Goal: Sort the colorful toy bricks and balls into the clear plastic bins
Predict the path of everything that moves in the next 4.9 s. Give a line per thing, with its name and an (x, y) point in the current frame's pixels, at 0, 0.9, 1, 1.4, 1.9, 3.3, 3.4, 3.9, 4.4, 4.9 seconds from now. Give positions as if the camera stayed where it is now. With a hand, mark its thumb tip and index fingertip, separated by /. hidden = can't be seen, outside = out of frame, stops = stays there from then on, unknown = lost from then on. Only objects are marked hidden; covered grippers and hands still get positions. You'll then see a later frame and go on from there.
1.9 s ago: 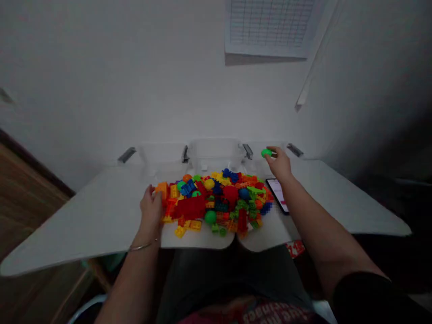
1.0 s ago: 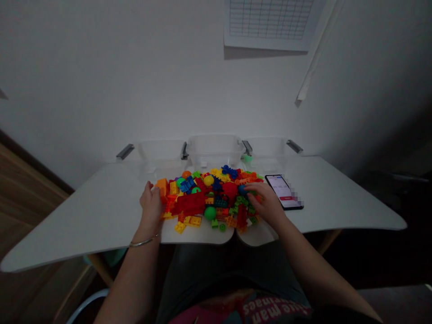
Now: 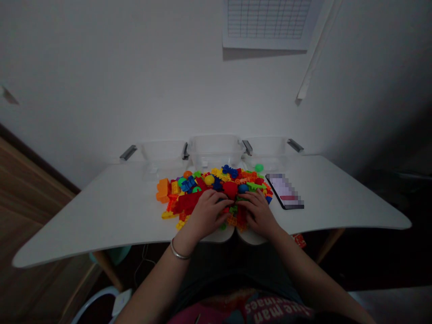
small red brick: (241, 216) (242, 208) (240, 201) (191, 155) hidden (168, 172) stops
long orange brick: hidden hidden (237, 223) (237, 223) (237, 223) (237, 223) (237, 223) (238, 223) (208, 177) (167, 155)
left hand: (229, 213)/(234, 203) (238, 214)/(240, 211) (237, 211)/(239, 207) (190, 165)/(190, 161) unknown
right hand: (249, 213)/(236, 204) (249, 206)/(242, 195) (250, 204)/(246, 191) (250, 204)/(244, 193) stops

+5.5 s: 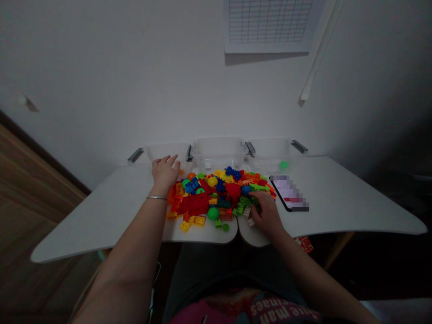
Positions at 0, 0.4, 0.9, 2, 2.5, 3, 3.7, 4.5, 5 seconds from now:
red toy car base: (195, 203) (195, 203) (193, 206) (194, 203) (174, 171) (167, 155) (178, 169) stops
left hand: (178, 162)/(178, 157) (176, 170)/(177, 163) (185, 209)/(183, 200) (185, 208)/(183, 194) (176, 186)/(169, 178) (167, 161)/(156, 153) (174, 164)/(169, 160) (207, 187)/(204, 172) (204, 187)/(201, 176)

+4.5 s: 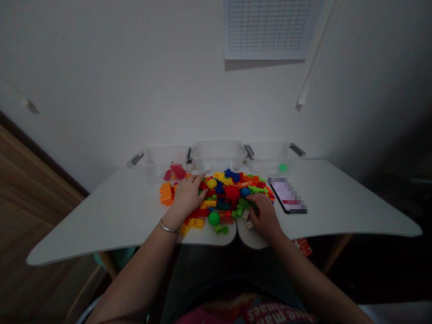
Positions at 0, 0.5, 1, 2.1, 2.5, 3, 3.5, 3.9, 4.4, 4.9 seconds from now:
long red brick: (205, 188) (205, 188) (205, 188) (174, 155) (174, 158) (173, 170) stops
left hand: (206, 189)/(203, 174) (203, 190)/(201, 178) (202, 189)/(201, 179) (174, 161)/(164, 157) (171, 164)/(169, 157) (177, 169)/(178, 161) (183, 194)/(181, 189) (184, 198)/(181, 196) (183, 195)/(182, 194) (178, 188)/(177, 187)

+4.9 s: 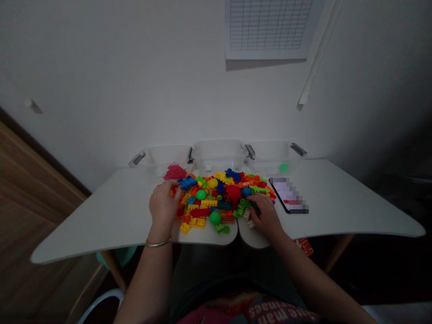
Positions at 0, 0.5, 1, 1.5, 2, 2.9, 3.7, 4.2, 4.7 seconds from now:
light blue toy car base: (187, 183) (178, 170) (167, 159) (169, 165) (172, 172) stops
lime green and orange brick piece: (202, 181) (202, 181) (202, 181) (202, 181) (202, 181) (202, 181) (179, 163) (172, 156) (184, 170)
left hand: (179, 188)/(178, 186) (166, 177)/(162, 178) (165, 166)/(163, 168) (181, 170)/(179, 170) (199, 184)/(198, 180) (201, 183)/(198, 180) (178, 167)/(173, 167) (172, 161)/(174, 160) (180, 165)/(178, 162)

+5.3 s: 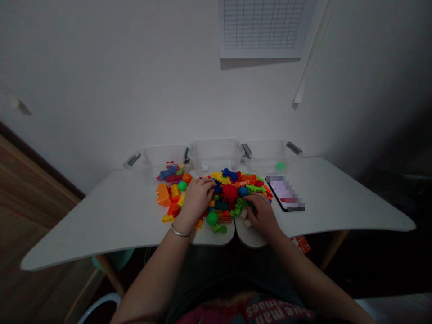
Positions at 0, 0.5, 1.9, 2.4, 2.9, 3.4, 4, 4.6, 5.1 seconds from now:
dark blue toy car base: (218, 187) (218, 187) (202, 180) (175, 162) (175, 166) (175, 170) stops
yellow brick: (220, 177) (220, 177) (220, 177) (220, 177) (220, 177) (220, 177) (220, 177) (218, 182) (209, 181)
left hand: (213, 190)/(216, 186) (202, 188)/(201, 185) (197, 182)/(196, 182) (166, 163)/(177, 166) (172, 164)/(176, 161) (211, 175)/(215, 171) (215, 183)/(216, 176) (212, 184)/(212, 181) (202, 179)/(196, 178)

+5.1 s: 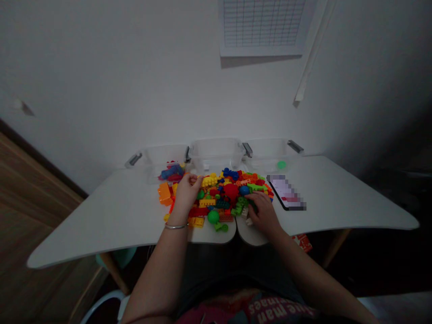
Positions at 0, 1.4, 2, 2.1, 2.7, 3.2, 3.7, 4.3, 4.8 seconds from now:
yellow brick: (210, 180) (176, 156) (171, 170) (171, 170) (171, 170) (171, 170) (171, 170) hidden hidden
dark blue toy car base: (231, 174) (231, 174) (231, 174) (231, 174) (231, 174) (229, 178) (226, 178) (172, 155) (171, 161)
left hand: (203, 178)/(197, 177) (172, 161)/(172, 158) (201, 170)/(203, 165) (208, 172)/(212, 167) (223, 180)/(231, 173) (222, 183)/(223, 175) (221, 183)/(220, 177) (175, 160)/(168, 160) (170, 161)/(167, 161)

